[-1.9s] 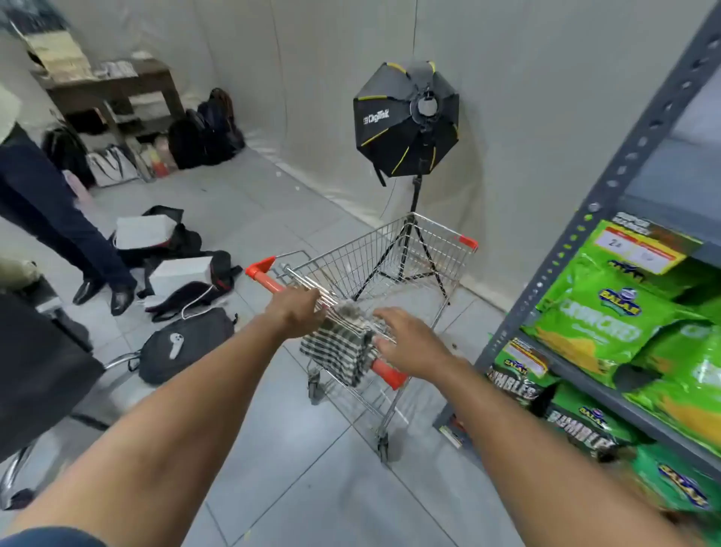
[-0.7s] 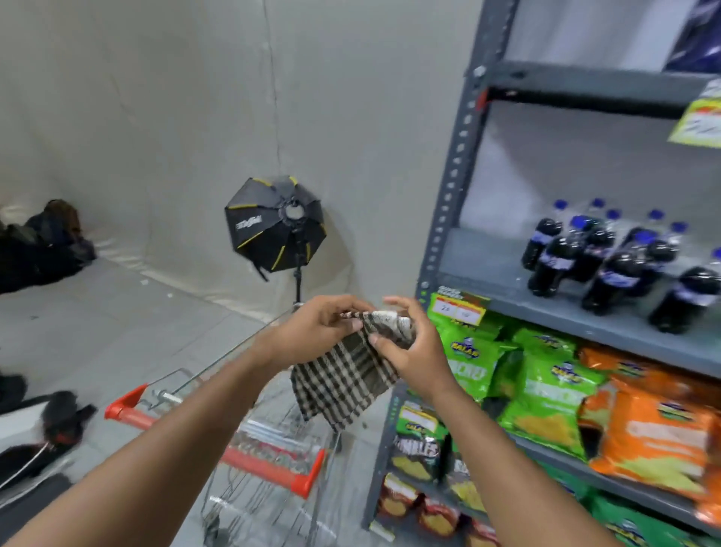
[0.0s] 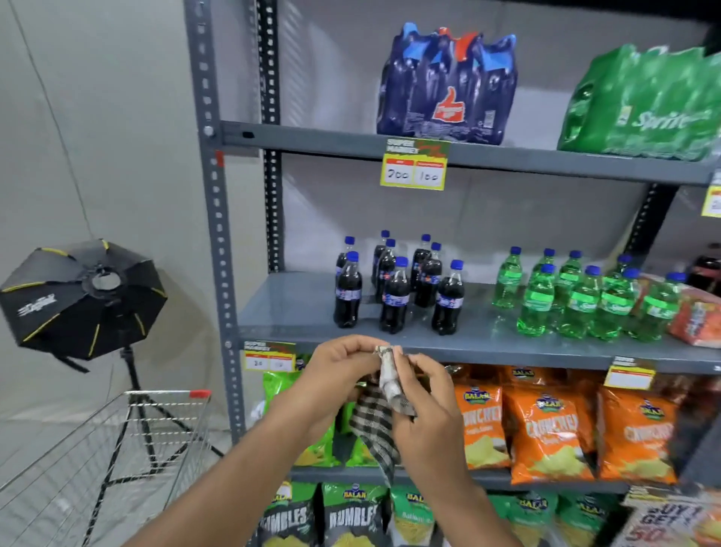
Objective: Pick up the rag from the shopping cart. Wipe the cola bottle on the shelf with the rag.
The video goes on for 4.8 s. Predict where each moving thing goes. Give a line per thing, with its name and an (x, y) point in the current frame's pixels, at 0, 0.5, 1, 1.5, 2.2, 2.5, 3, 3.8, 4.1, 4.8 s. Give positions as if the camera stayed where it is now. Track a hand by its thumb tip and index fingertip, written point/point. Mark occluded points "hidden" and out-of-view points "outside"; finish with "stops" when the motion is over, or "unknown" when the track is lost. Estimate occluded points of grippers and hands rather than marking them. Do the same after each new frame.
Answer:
checkered rag: (379, 412) (463, 371) (455, 359) (425, 299) (406, 298) (418, 282) (422, 289) (408, 289) (408, 292) (413, 303)
small cola bottle with blue cap: (395, 298) (395, 298) (399, 296) (407, 299) (406, 278) (407, 291) (409, 289) (412, 272) stops
left hand: (386, 359)/(394, 355) (401, 276)/(406, 267) (403, 260)/(409, 259) (410, 251)/(423, 261) (404, 234)/(421, 249) (410, 233)/(425, 251) (407, 231)/(426, 248) (404, 219)/(428, 237) (409, 224)/(430, 243) (405, 225)/(427, 243)
right hand: (402, 398)/(403, 348) (482, 368)/(465, 331) (476, 364)/(452, 322) (438, 295)/(422, 266) (424, 297)/(404, 287) (431, 283)/(415, 261) (438, 289)/(420, 264) (433, 298)/(414, 270) (432, 300)/(417, 271) (434, 313)/(416, 282)

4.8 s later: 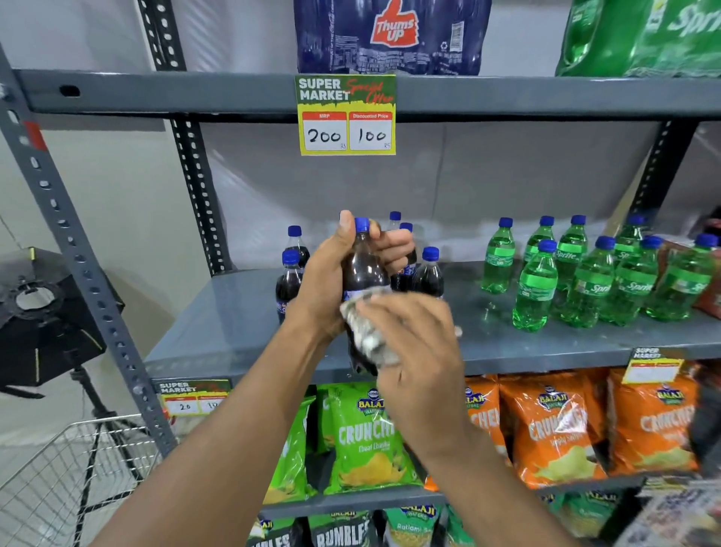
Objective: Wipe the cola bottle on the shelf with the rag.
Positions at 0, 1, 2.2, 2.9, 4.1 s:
checkered rag: (367, 329) (458, 408) (366, 363) (288, 350) (313, 385)
small cola bottle with blue cap: (290, 290) (290, 290) (291, 301) (277, 293) (267, 308)
left hand: (349, 212)/(382, 237) (362, 253)/(376, 263) (290, 237)/(302, 256) (269, 218)/(285, 238) (249, 220)/(268, 243)
right hand: (399, 341)/(369, 298) (484, 416)/(444, 366) (388, 353)/(353, 320) (324, 356)/(283, 329) (318, 331)/(312, 299)

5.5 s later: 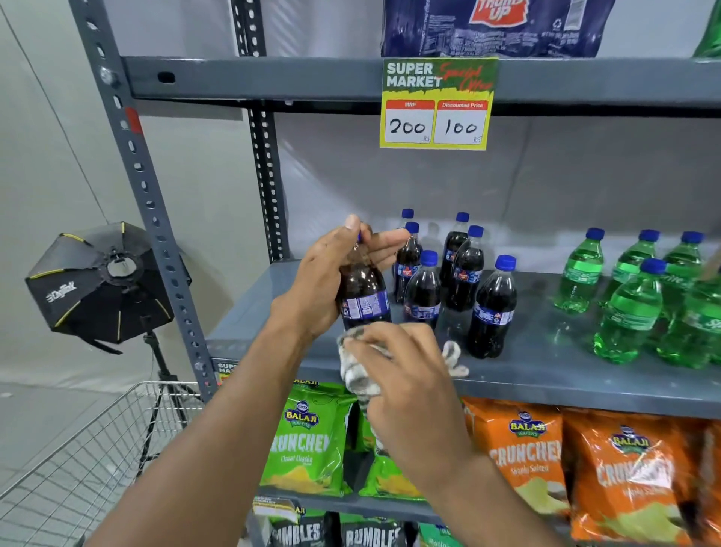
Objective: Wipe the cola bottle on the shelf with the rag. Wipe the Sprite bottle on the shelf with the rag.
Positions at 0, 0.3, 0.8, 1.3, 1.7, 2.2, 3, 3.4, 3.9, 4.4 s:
checkered rag: (360, 367) (397, 421) (477, 420) (481, 422) (609, 426) outside (718, 379) outside outside outside
small cola bottle with blue cap: (363, 299) (355, 287) (348, 295) (354, 301) stops
small green Sprite bottle: (630, 314) (630, 314) (630, 314) (630, 314) (630, 314) (630, 314) (671, 312) (716, 324) outside outside
left hand: (358, 218)/(373, 241) (360, 213)/(370, 231) (354, 234)/(365, 247) (379, 246)/(374, 244) (517, 232)/(507, 198) (675, 275)/(632, 244) (693, 265)/(704, 272) outside outside outside
right hand: (392, 375)/(353, 340) (431, 414)/(384, 368) (507, 413)/(466, 358) (521, 421)/(477, 357) (647, 429)/(618, 363) outside outside/(720, 319) outside outside outside

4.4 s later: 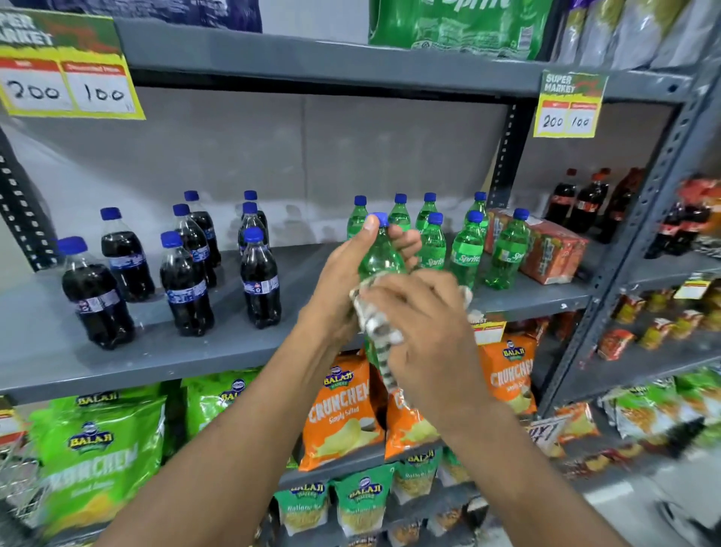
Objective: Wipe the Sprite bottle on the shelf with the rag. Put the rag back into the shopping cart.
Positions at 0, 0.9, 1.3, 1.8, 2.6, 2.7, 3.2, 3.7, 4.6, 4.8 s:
checkered rag: (379, 333) (385, 332) (389, 325) (350, 340) (391, 364) (412, 357) (460, 352) (449, 349) (70, 504) outside
small green Sprite bottle: (381, 288) (355, 292) (362, 301) (367, 278) (379, 265) (381, 258) (377, 269) (375, 273) (375, 273) hidden
left hand: (379, 221)/(402, 237) (346, 215)/(375, 232) (371, 222)/(396, 241) (368, 212)/(395, 229) (381, 205)/(400, 218) (385, 207)/(403, 216) (384, 224)/(397, 231) (385, 233)/(379, 211) (30, 510)/(32, 499) outside
right hand: (402, 317)/(374, 288) (400, 298)/(387, 261) (414, 297)/(394, 251) (376, 319)/(349, 292) (425, 353)/(385, 316) (444, 348)/(407, 303) (480, 344)/(462, 304) (466, 335)/(455, 299) (106, 416)/(78, 409) outside

